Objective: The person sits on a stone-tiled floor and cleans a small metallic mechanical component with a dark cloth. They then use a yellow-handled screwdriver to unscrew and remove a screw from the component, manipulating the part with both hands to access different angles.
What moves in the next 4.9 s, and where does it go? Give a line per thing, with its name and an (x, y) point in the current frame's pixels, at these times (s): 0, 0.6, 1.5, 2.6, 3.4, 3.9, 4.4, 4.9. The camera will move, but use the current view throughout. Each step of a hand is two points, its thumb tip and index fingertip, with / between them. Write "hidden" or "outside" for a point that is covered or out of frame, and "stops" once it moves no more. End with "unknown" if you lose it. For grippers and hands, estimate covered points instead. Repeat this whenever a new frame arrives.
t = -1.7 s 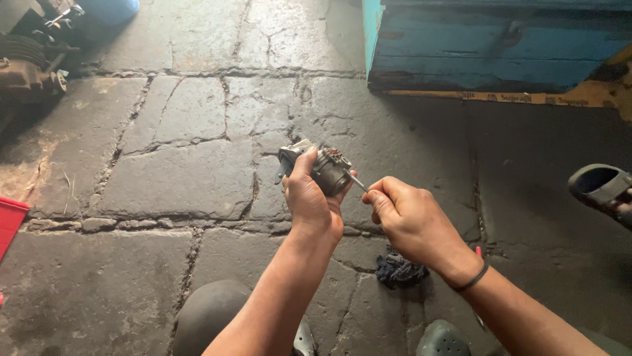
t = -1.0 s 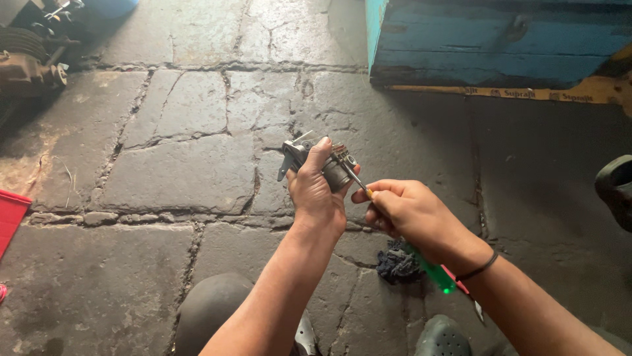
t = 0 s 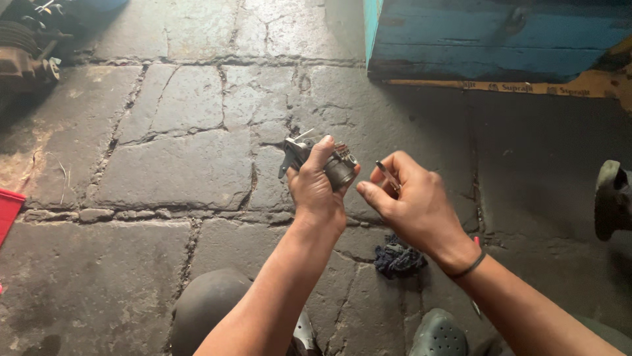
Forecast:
small metal mechanical component: (326, 163) (328, 164) (269, 152) (284, 153) (339, 162) (342, 162) (343, 165) (346, 166)
yellow and green screwdriver: (400, 194) (385, 177) (370, 221) (391, 272) (410, 239) (404, 235) (410, 248) (424, 249)
small metal screw: hidden (356, 169) (353, 226) (366, 258) stops
left hand: (329, 139)/(321, 143) (348, 151)/(340, 154) (264, 125)/(261, 132) (241, 117)/(270, 125) (331, 132)/(342, 141) (330, 129)/(346, 143) (331, 135)/(348, 142) (350, 148)/(356, 141)
right hand: (363, 187)/(379, 186) (356, 171)/(372, 172) (354, 229)/(364, 227) (376, 268)/(380, 270) (400, 223)/(382, 235) (395, 218)/(378, 232) (399, 217)/(379, 238) (411, 214)/(385, 237)

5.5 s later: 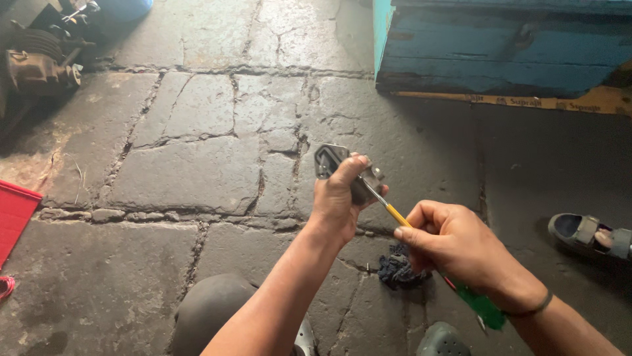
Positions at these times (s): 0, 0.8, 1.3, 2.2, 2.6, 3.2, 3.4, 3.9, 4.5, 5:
small metal mechanical component: (350, 175) (356, 179) (356, 181) (355, 185) (352, 183) (358, 185) stops
yellow and green screwdriver: (425, 244) (418, 253) (426, 260) (425, 259) (427, 260) (419, 266) (427, 266) (422, 205) (410, 193) (404, 197)
left hand: (362, 158)/(362, 159) (369, 165)/(368, 162) (368, 168)/(369, 164) (365, 168)/(366, 171) (361, 167)/(365, 170) (371, 173)/(369, 174) (370, 171)/(369, 172) (360, 157)/(365, 168) stops
right hand: (393, 227)/(405, 242) (387, 226)/(398, 231) (392, 223)/(395, 232) (383, 212)/(390, 218) (392, 208)/(385, 209) (380, 214)/(379, 234) (385, 199)/(386, 228) (390, 188)/(392, 186) (379, 188)/(388, 187) (378, 189)/(388, 185)

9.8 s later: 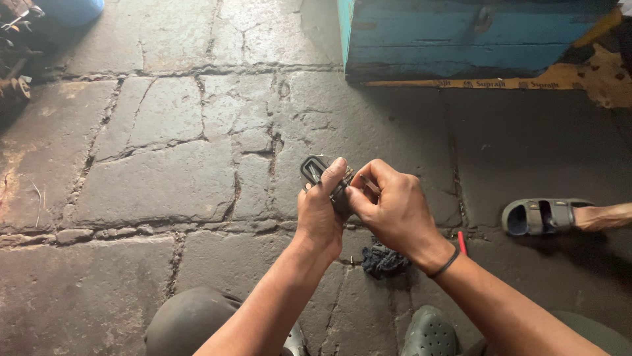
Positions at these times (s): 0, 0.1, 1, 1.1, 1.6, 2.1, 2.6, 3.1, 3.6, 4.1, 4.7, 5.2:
small metal mechanical component: (330, 183) (330, 183) (330, 183) (330, 184) (330, 185) (329, 184) (329, 183) (323, 182) (290, 177) (280, 182) (287, 169) (318, 151)
yellow and green screwdriver: (376, 193) (380, 189) (384, 190) (382, 191) (379, 191) (379, 190) (378, 190) (397, 211) (410, 249) (368, 319) (352, 308) (388, 226)
small metal screw: hidden hidden hidden hidden hidden hidden (346, 187) (353, 187) (372, 226) (357, 245) (343, 263) (343, 263)
left hand: (338, 163)/(341, 175) (339, 164)/(341, 175) (337, 162)/(339, 174) (337, 163)/(339, 173) (338, 163)/(338, 175) (338, 163)/(338, 175) (336, 163)/(337, 174) (320, 156)/(326, 165) (259, 146)/(303, 162) (250, 147)/(293, 159) (268, 157)/(291, 153) (300, 137)/(321, 139)
right hand: (351, 189)/(360, 189) (350, 190)/(361, 189) (349, 193)/(361, 186) (354, 189)/(360, 190) (349, 191)/(360, 189) (348, 195)/(362, 188) (347, 194)/(359, 184) (357, 189)/(363, 187) (374, 222)/(371, 224) (357, 281)/(354, 281) (360, 279)/(357, 286) (388, 201)/(379, 189)

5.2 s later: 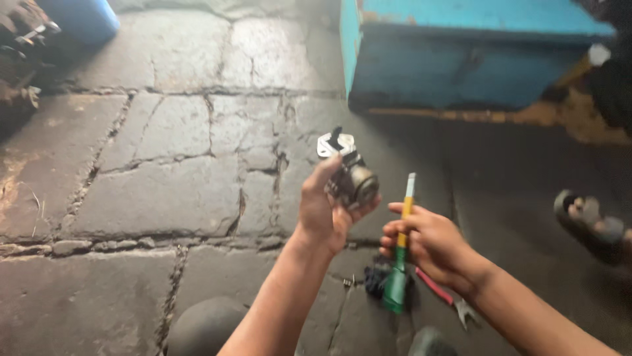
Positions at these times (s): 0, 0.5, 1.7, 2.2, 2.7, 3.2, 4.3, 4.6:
small metal mechanical component: (349, 172) (350, 187) (345, 182) (350, 184) (353, 186) stops
yellow and green screwdriver: (402, 243) (428, 272) (412, 270) (418, 264) (418, 266) (420, 269) (411, 239) (422, 259)
left hand: (334, 158)/(350, 161) (322, 154)/(346, 168) (315, 150)/(343, 165) (329, 155)/(347, 166) (335, 155)/(345, 165) (341, 159)/(344, 170) stops
right hand: (403, 220)/(392, 209) (417, 250)/(390, 217) (403, 242)/(377, 240) (402, 238)/(392, 251) (398, 227)/(384, 251) (400, 221)/(377, 245) (387, 228)/(397, 229) (394, 228)/(382, 230)

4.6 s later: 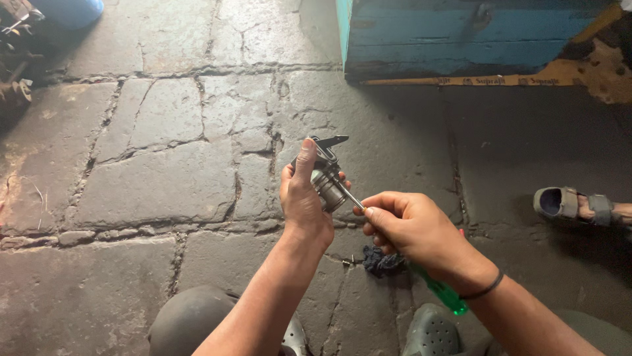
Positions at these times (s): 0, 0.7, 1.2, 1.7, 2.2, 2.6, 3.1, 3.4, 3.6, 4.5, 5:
small metal mechanical component: (325, 175) (326, 176) (326, 178) (329, 180) (337, 184) (336, 182) (332, 181) (328, 180) (328, 173) (323, 181) (326, 179)
yellow and green screwdriver: (396, 244) (394, 243) (394, 239) (401, 218) (381, 200) (378, 199) (372, 191) (373, 187) (376, 180) (380, 206) (372, 190)
left hand: (309, 142)/(311, 157) (311, 143)/(314, 159) (310, 144)/(313, 159) (310, 146)/(319, 162) (321, 153)/(323, 166) (320, 152)/(323, 166) (315, 151)/(319, 164) (309, 149)/(315, 159) (309, 137)/(315, 148) (308, 148)/(311, 161) (308, 148)/(310, 160)
right hand: (367, 214)/(356, 216) (362, 218)/(360, 214) (365, 213)/(354, 208) (362, 199)/(365, 196) (349, 195)/(357, 191) (349, 189)/(357, 189) (345, 188)/(355, 188) (343, 185)/(352, 184) (340, 179)/(353, 177) (340, 190)/(351, 186) (343, 187)/(349, 184)

